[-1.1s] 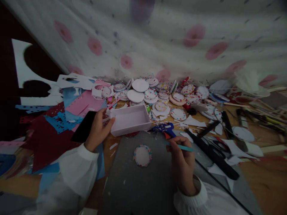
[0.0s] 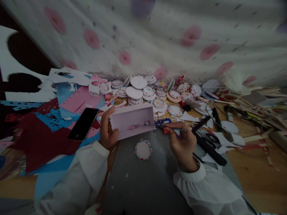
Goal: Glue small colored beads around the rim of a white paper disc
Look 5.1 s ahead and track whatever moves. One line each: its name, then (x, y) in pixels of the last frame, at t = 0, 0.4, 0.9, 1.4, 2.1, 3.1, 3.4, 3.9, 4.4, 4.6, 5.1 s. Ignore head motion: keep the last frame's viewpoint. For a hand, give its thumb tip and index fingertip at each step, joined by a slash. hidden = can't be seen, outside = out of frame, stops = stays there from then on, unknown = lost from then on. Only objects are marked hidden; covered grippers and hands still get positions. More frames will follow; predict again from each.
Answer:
white cardboard box: (132, 122) (132, 121) (132, 121) (132, 120) (131, 116) stops
teal tweezers: (174, 128) (155, 126) (146, 126) (174, 131) (174, 134) (160, 139) (161, 138) (160, 138) (159, 140) (143, 145) (130, 149)
small pale bead: hidden hidden hidden hidden (157, 132) (141, 140) (143, 139) (143, 139) (139, 135) (137, 134) (134, 130)
left hand: (119, 129)/(114, 109) (117, 129)/(114, 109) (117, 130)/(115, 109) (119, 125)/(110, 106) (127, 134)/(130, 132) (139, 140)/(141, 142) (140, 141)/(142, 142) (140, 142)/(142, 143) (141, 141)/(145, 144) (143, 143)/(145, 150) (134, 136)/(131, 145)
right hand: (166, 127)/(167, 127) (150, 125)/(149, 127) (147, 126)/(145, 128) (166, 129)/(166, 129) (169, 133)/(171, 134) (159, 139)/(160, 139) (160, 137)/(162, 138) (160, 137)/(162, 138) (162, 143)/(160, 144) (150, 155)/(145, 158) (162, 131)/(172, 126)

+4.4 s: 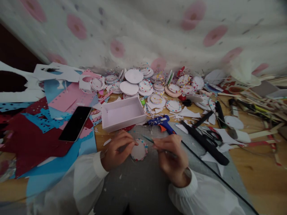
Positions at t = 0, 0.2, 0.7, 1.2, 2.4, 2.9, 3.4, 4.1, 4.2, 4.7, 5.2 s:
teal tweezers: (152, 142) (135, 147) (122, 150) (123, 153) (123, 154) (123, 154) (123, 154) (121, 155) (122, 155) (124, 151) (133, 160)
small pale bead: (132, 136) (130, 134) (127, 130) (133, 132) (133, 133) (133, 133) (133, 133) (132, 134) (133, 134) (131, 132) hidden
left hand: (133, 143)/(138, 146) (135, 146)/(138, 152) (127, 136)/(124, 146) (131, 142)/(125, 150) (131, 142)/(124, 151) (131, 142)/(124, 151) (131, 142)/(125, 151) (130, 143)/(123, 150) (131, 143)/(123, 150) (130, 140)/(126, 148) (133, 145)/(128, 155)
right hand: (156, 145)/(153, 147) (142, 159)/(136, 163) (159, 130)/(169, 124) (163, 130)/(172, 125) (161, 135)/(167, 130) (161, 135)/(167, 130) (162, 135)/(167, 130) (161, 135)/(165, 130) (161, 134)/(166, 130) (162, 130)/(168, 126) (148, 151)/(150, 147)

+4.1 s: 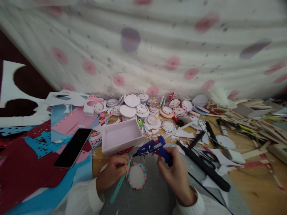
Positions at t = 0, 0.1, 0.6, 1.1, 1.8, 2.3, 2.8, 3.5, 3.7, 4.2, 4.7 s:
teal tweezers: (121, 182) (121, 183) (123, 178) (132, 187) (147, 184) (163, 166) (155, 166) (153, 173) (154, 174) (164, 159) (152, 163)
blue hot glue gun: (155, 148) (155, 148) (159, 141) (159, 144) stops
white paper disc with beaded rim: (137, 176) (137, 176) (137, 176) (137, 176) (137, 176) (137, 176) (140, 175) (141, 176) (141, 178) (139, 190) (140, 197)
small pale bead: (132, 156) (132, 157) (131, 154) hidden hidden (149, 160) (140, 165) (135, 166) (134, 166) hidden hidden
left hand: (130, 168)/(123, 176) (130, 168)/(122, 176) (130, 164)/(126, 173) (133, 169)/(128, 181) (148, 166)/(143, 182) (129, 162)/(123, 174) (133, 166)/(130, 177) (134, 166)/(131, 176) (134, 167)/(129, 178) (137, 178)/(132, 188) (139, 186)/(132, 193)
right hand: (160, 157)/(163, 152) (160, 157)/(164, 152) (161, 153)/(166, 148) (148, 176)/(149, 171) (150, 180)/(149, 190) (152, 162)/(160, 164) (147, 162)/(156, 164) (145, 167)/(153, 170) (146, 170)/(155, 173) (156, 160)/(157, 158) (148, 162)/(151, 162)

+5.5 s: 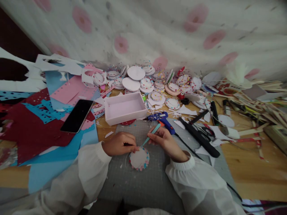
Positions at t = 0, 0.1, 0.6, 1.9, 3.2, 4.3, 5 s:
teal tweezers: (152, 134) (152, 134) (152, 134) (154, 133) (152, 135) (170, 122) (146, 119)
left hand: (140, 150)/(134, 153) (139, 150)/(134, 153) (139, 150)/(135, 153) (140, 149)/(133, 153) (140, 148)/(128, 152) (128, 127)/(127, 117) (127, 130)/(127, 124)
right hand: (147, 134)/(149, 138) (147, 134)/(149, 138) (148, 133)/(150, 134) (151, 131)/(154, 133) (147, 133)/(151, 135) (166, 123)/(167, 120) (141, 119)/(141, 120)

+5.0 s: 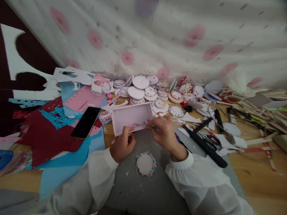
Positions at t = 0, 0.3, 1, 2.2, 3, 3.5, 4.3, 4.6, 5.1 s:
teal tweezers: (152, 126) (148, 125) (156, 125) (165, 142) (166, 143) (143, 149) (132, 150) stops
blue hot glue gun: (177, 137) (177, 137) (177, 137) (177, 137) (177, 137) (177, 137) (170, 126) (168, 127) (167, 128)
small pale bead: hidden hidden hidden (144, 140) (144, 140) (143, 137) (141, 133) stops
left hand: (134, 137)/(134, 131) (133, 137)/(134, 131) (133, 137)/(134, 130) (142, 140)/(142, 142) (142, 141)/(144, 141) (140, 135)/(140, 141) (138, 138)/(136, 146) (139, 139)/(136, 147) (140, 140)/(137, 148)
right hand: (148, 126)/(147, 127) (145, 125)/(144, 127) (150, 124)/(150, 125) (159, 141)/(160, 141) (159, 141)/(160, 141) (155, 148)/(146, 145) (168, 134)/(176, 129) (166, 136)/(174, 130) (166, 136)/(173, 131)

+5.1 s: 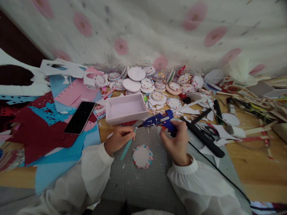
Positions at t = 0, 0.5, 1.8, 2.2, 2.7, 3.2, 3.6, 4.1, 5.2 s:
teal tweezers: (128, 145) (128, 145) (128, 145) (128, 145) (130, 145) (129, 149) (171, 123) (158, 128) (153, 131)
small pale bead: (137, 128) (137, 128) (136, 128) (137, 128) (135, 126) (138, 131) (141, 135) (145, 140) (142, 141)
left hand: (135, 133)/(132, 142) (135, 133)/(132, 142) (136, 134)/(133, 142) (136, 134)/(133, 142) (135, 132)/(133, 140) (130, 126)/(130, 131) (135, 135)/(129, 147) (135, 149)/(131, 154) (135, 148)/(130, 152)
right hand: (162, 129)/(169, 123) (163, 129)/(169, 123) (163, 129)/(169, 124) (164, 129)/(169, 124) (162, 126)/(167, 122) (130, 140)/(128, 142) (160, 125)/(159, 126) (153, 129)/(155, 130) (149, 132)/(151, 134)

